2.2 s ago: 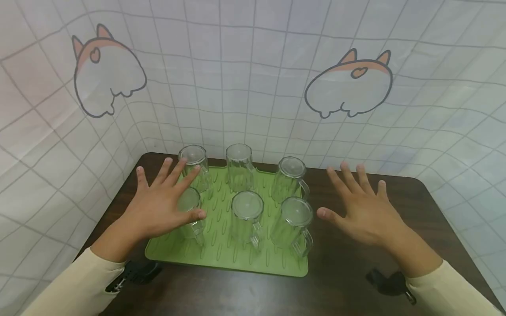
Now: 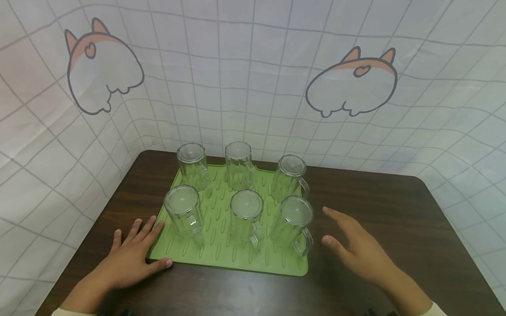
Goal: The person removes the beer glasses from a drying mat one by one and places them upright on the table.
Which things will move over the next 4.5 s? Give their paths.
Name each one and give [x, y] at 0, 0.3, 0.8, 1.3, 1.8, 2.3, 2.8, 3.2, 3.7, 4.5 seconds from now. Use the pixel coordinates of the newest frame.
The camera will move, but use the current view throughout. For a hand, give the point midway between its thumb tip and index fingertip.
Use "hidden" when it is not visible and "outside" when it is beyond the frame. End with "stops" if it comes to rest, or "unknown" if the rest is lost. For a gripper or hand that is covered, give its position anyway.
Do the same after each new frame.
clear glass beer mug: [292, 223] [292, 223] [292, 223] [292, 223] [291, 223] [293, 221] [301, 218] [308, 213] [315, 212] [316, 209]
right hand: [320, 220] [315, 229] [307, 241] [300, 247] [301, 248] [300, 248] [304, 244] [311, 242] [319, 244] [323, 242]

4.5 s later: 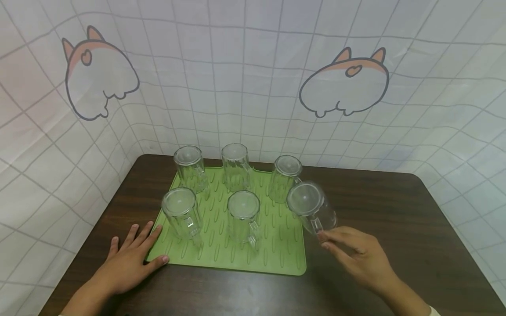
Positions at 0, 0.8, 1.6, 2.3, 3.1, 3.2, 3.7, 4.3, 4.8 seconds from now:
left hand: [169, 236] [169, 237] [153, 211] [172, 191] [220, 199] [222, 199] [231, 202] [248, 204] [268, 210]

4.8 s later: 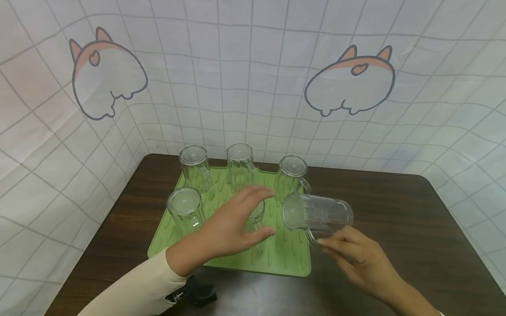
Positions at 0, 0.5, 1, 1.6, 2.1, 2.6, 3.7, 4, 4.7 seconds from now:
clear glass beer mug: [318, 213] [317, 215] [316, 217] [315, 219] [314, 217] [315, 216] [318, 202] [318, 199] [318, 195]
left hand: [273, 210] [290, 212] [296, 213] [300, 217] [298, 217] [299, 215] [295, 201] [293, 199] [291, 197]
right hand: [319, 244] [320, 245] [319, 247] [318, 249] [318, 246] [319, 247] [333, 236] [343, 232] [339, 223]

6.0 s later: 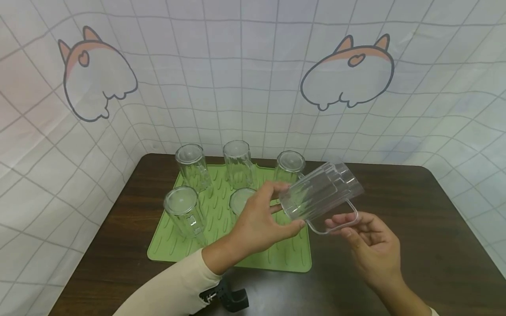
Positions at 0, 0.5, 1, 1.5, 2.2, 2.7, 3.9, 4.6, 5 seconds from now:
clear glass beer mug: [322, 192] [324, 193] [325, 193] [321, 197] [330, 196] [341, 192] [362, 185] [371, 180] [376, 178]
left hand: [294, 203] [296, 208] [298, 210] [297, 208] [279, 203] [267, 204] [215, 211] [181, 216] [159, 217]
right hand: [338, 222] [337, 226] [331, 231] [328, 234] [335, 231] [344, 226] [362, 215] [369, 209] [372, 205]

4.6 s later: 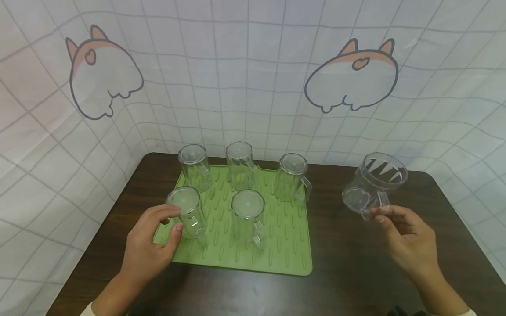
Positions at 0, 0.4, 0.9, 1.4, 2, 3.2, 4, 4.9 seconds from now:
clear glass beer mug: [374, 183] [379, 181] [384, 176] [388, 176] [383, 178] [403, 178] [418, 179] [422, 181]
left hand: [183, 215] [160, 216] [167, 224] [176, 239] stops
right hand: [372, 213] [375, 209] [380, 203] [382, 201] [380, 201] [401, 199] [416, 201] [420, 202]

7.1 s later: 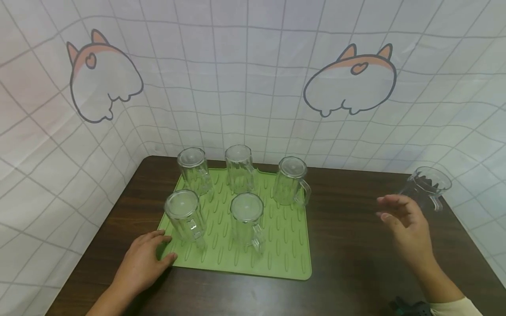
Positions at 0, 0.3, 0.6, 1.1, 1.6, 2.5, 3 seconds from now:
right hand: [377, 204] [346, 208] [320, 215] [301, 222] [284, 232] [262, 240] [259, 243]

